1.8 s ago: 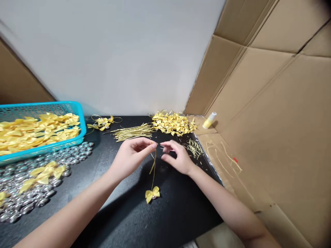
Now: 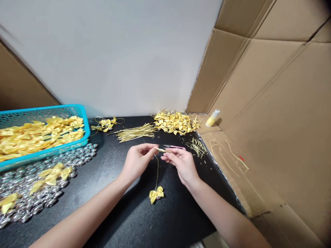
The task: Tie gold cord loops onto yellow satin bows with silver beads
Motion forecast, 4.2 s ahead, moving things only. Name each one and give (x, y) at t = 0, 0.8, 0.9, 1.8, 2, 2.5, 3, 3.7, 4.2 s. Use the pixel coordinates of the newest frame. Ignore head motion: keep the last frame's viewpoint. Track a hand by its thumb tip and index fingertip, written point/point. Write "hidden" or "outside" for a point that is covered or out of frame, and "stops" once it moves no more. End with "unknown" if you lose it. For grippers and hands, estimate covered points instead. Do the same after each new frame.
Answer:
yellow satin bow with silver bead: (156, 194) (156, 194) (156, 194) (156, 194) (156, 194) (156, 194) (158, 194) (155, 178) (156, 173)
gold cord piece: (161, 150) (165, 152) (165, 154) (164, 162) (164, 162) (163, 161) (162, 173) (160, 189) (160, 183)
left hand: (158, 148)/(159, 148) (164, 155)/(166, 152) (163, 156)/(166, 152) (161, 155)/(162, 149) (160, 156)/(162, 149) (162, 156)/(164, 148) (152, 194)/(152, 189) (158, 183)/(156, 182) (160, 177)/(153, 186)
right hand: (166, 152)/(166, 150) (169, 153)/(169, 152) (169, 153)/(169, 152) (168, 155)/(163, 155) (168, 155)/(164, 157) (168, 156)/(166, 164) (166, 189)/(166, 195) (161, 180)/(163, 187) (160, 174)/(162, 181)

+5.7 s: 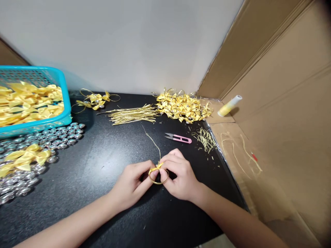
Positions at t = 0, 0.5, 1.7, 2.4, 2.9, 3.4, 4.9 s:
yellow satin bow with silver bead: (157, 167) (153, 173) (148, 167) (146, 169) (146, 165) (144, 164) hidden
gold cord piece: (158, 181) (161, 180) (157, 175) (156, 175) (155, 170) (154, 168) (103, 82)
needle with thin gold thread: (154, 142) (154, 142) (169, 173) (170, 164) (171, 148) (158, 157) (145, 107)
left hand: (157, 172)/(151, 184) (154, 176)/(146, 187) (150, 170)/(142, 178) (147, 170)/(140, 181) (147, 166)/(141, 175) (147, 165)/(141, 173) (115, 91)/(109, 119)
right hand: (160, 171)/(162, 181) (168, 160)/(167, 166) (173, 179)/(171, 183) (171, 171)/(172, 177) (182, 145)/(184, 154) (152, 158)/(160, 162) (168, 93)/(167, 94)

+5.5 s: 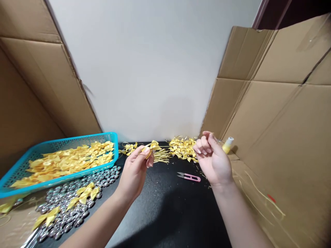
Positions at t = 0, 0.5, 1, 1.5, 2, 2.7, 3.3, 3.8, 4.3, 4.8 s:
yellow satin bow with silver bead: (153, 147) (145, 140) (157, 146) (164, 154) (164, 157) (166, 160) (164, 158) (165, 159) stops
gold cord piece: (146, 147) (138, 139) (148, 147) (154, 151) (154, 155) (156, 157) (154, 153) (155, 153) (155, 156) (155, 157)
needle with thin gold thread: (178, 148) (165, 153) (173, 160) (171, 172) (170, 171) (170, 178) (166, 174) (168, 175) (168, 178) (168, 179)
left hand: (150, 148)/(148, 162) (144, 143)/(142, 151) (156, 148)/(152, 155) (164, 157)/(161, 164) (162, 158)/(160, 168) (163, 160)/(160, 170) (162, 159)/(161, 169) (163, 159)/(164, 166) (163, 160)/(162, 168) (162, 160)/(159, 172)
right hand: (209, 133)/(203, 135) (186, 147)/(180, 152) (184, 145)/(181, 154) (174, 163)/(186, 173) (174, 161)/(181, 173) (174, 165)/(184, 175) (171, 163)/(175, 175) (171, 166)/(176, 175) (171, 167)/(174, 179) (171, 167)/(175, 180)

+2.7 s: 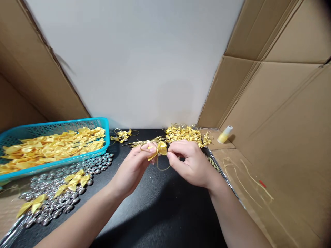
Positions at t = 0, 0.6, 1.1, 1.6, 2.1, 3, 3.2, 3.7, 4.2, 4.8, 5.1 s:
gold cord piece: (148, 145) (147, 141) (147, 141) (148, 145) (148, 146) (152, 151) (151, 150) (149, 148) (146, 148) (147, 150) (148, 151)
needle with thin gold thread: (164, 168) (160, 164) (162, 165) (162, 168) (162, 170) (166, 175) (165, 174) (161, 170) stops
right hand: (169, 154)/(180, 166) (165, 152)/(170, 165) (166, 155)/(171, 165) (165, 157)/(168, 169) (166, 157)/(170, 170) (169, 162)/(184, 168) (169, 161)/(182, 168) (162, 157)/(167, 168) (161, 154)/(162, 165) (161, 152)/(165, 164) (161, 151)/(165, 163)

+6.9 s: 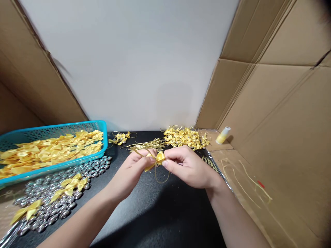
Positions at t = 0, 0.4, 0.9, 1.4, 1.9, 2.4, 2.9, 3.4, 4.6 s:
yellow satin bow with silver bead: (157, 158) (158, 160) (158, 159) (158, 160) (158, 160) (158, 158) (156, 152) (153, 150) (155, 155)
gold cord piece: (144, 152) (144, 153) (144, 153) (144, 154) (146, 153) (147, 152) (144, 149) (136, 143) (142, 148)
needle with thin gold thread: (162, 182) (164, 183) (163, 182) (164, 182) (165, 183) (164, 181) (158, 172) (157, 168) (160, 177)
left hand: (155, 158)/(150, 168) (157, 160)/(150, 169) (155, 158)/(149, 169) (156, 159)/(148, 170) (157, 161)/(152, 169) (158, 160)/(154, 168) (154, 153)/(153, 161) (151, 150)/(150, 159) (153, 153)/(152, 160)
right hand: (164, 165)/(178, 170) (164, 165)/(178, 171) (164, 165)/(178, 171) (165, 165)/(181, 170) (165, 166)/(181, 170) (162, 163)/(163, 177) (158, 156)/(166, 167) (163, 156)/(171, 165) (167, 163)/(178, 169)

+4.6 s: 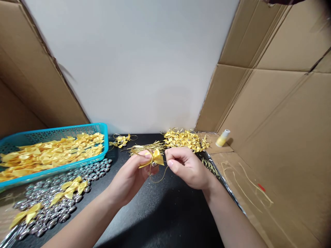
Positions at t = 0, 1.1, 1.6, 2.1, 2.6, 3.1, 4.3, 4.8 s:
yellow satin bow with silver bead: (156, 158) (156, 156) (149, 151) (152, 152) (149, 148) (150, 149) (156, 147) (156, 147)
gold cord piece: (143, 151) (140, 147) (144, 148) hidden hidden hidden (149, 138) (149, 137)
needle with thin gold thread: (161, 179) (159, 177) (161, 161) (157, 158) (172, 146) (186, 137) (157, 162) (157, 162)
left hand: (154, 156)/(153, 163) (155, 155)/(155, 161) (150, 150)/(144, 164) (154, 152)/(147, 165) (152, 147)/(146, 157) (154, 149)/(148, 158) (152, 146)/(151, 157) (152, 147)/(151, 158)
right hand: (167, 165)/(178, 172) (163, 162)/(174, 169) (172, 144)/(169, 146) (159, 151)/(156, 154) (203, 135)/(202, 137) (210, 129)/(209, 129) (160, 154)/(163, 151) (160, 155)/(163, 153)

